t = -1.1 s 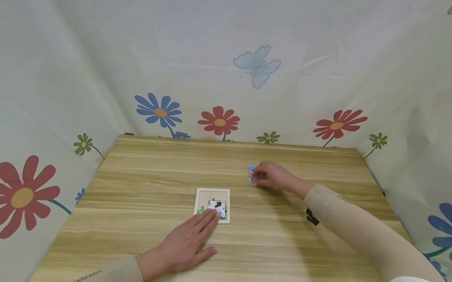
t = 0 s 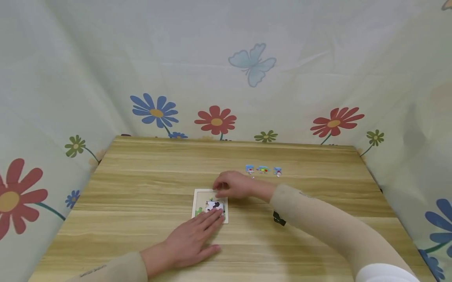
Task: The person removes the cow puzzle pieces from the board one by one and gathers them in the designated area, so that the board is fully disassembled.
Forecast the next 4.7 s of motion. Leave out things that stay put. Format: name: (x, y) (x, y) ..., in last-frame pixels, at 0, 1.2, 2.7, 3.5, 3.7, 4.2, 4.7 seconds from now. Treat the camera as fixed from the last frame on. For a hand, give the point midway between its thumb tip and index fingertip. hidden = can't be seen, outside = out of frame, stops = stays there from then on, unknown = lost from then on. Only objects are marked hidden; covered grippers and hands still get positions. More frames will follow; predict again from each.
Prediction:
white cow body puzzle piece: (210, 205) (210, 206) (243, 183) (265, 181) stops
right hand: (211, 191) (208, 198) (240, 175) (260, 174) (260, 174) (260, 175) (260, 180)

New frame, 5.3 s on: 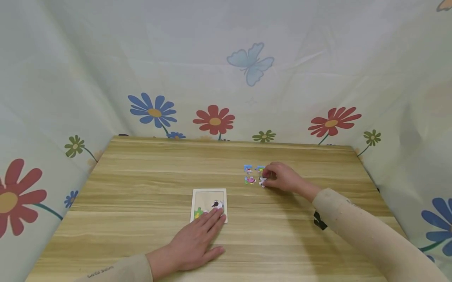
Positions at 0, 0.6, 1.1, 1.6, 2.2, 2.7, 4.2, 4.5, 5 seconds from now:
right hand: (258, 179) (244, 177) (218, 190) (215, 196) (216, 198) (217, 201) (216, 204) (216, 203) (219, 199)

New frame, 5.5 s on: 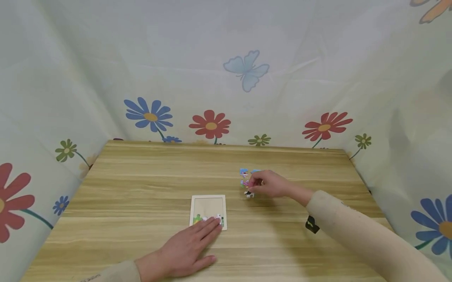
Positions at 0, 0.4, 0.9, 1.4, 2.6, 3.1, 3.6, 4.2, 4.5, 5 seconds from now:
black-spotted white puzzle piece: (249, 193) (268, 186) (272, 185) stops
right hand: (245, 188) (263, 182) (267, 180) (266, 180) (264, 181) (262, 176) (248, 179) (212, 191) (198, 200) (193, 210)

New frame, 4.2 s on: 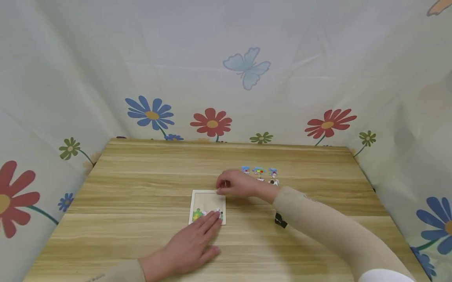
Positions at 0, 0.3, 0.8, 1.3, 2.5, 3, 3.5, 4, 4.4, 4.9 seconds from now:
green and yellow corner puzzle piece: (198, 214) (198, 214) (198, 214) (198, 216) (199, 214) (219, 187) (245, 190) (248, 193) stops
right hand: (214, 190) (200, 198) (195, 208) (193, 209) (196, 206) (217, 182) (241, 184) (242, 187) (243, 188) (245, 193)

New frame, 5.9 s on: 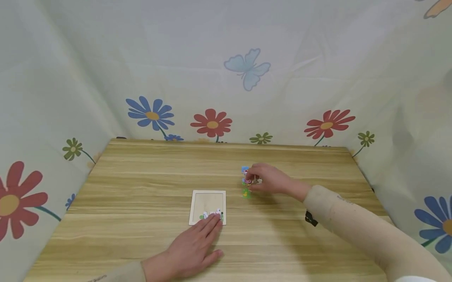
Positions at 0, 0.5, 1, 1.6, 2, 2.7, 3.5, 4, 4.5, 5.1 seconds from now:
cow legs and grass puzzle piece: (206, 215) (206, 215) (206, 215) (206, 215) (206, 215) (207, 217) (206, 219) (211, 209) (243, 195) (259, 194)
right hand: (243, 185) (226, 189) (209, 198) (204, 205) (204, 207) (203, 210) (202, 212) (206, 202) (237, 189) (253, 188)

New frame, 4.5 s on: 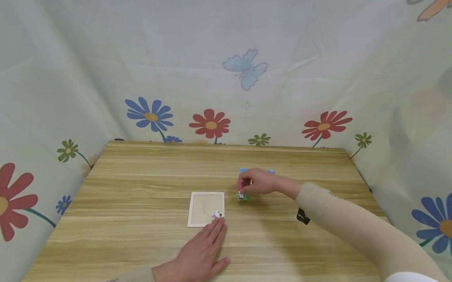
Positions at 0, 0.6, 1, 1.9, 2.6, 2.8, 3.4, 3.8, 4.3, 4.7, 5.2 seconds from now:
cow legs and grass puzzle piece: (242, 196) (257, 195) stops
right hand: (236, 190) (251, 189) (252, 190) (252, 191) (254, 195) (253, 195) (253, 196) (250, 190) (238, 189) (223, 196) (212, 206)

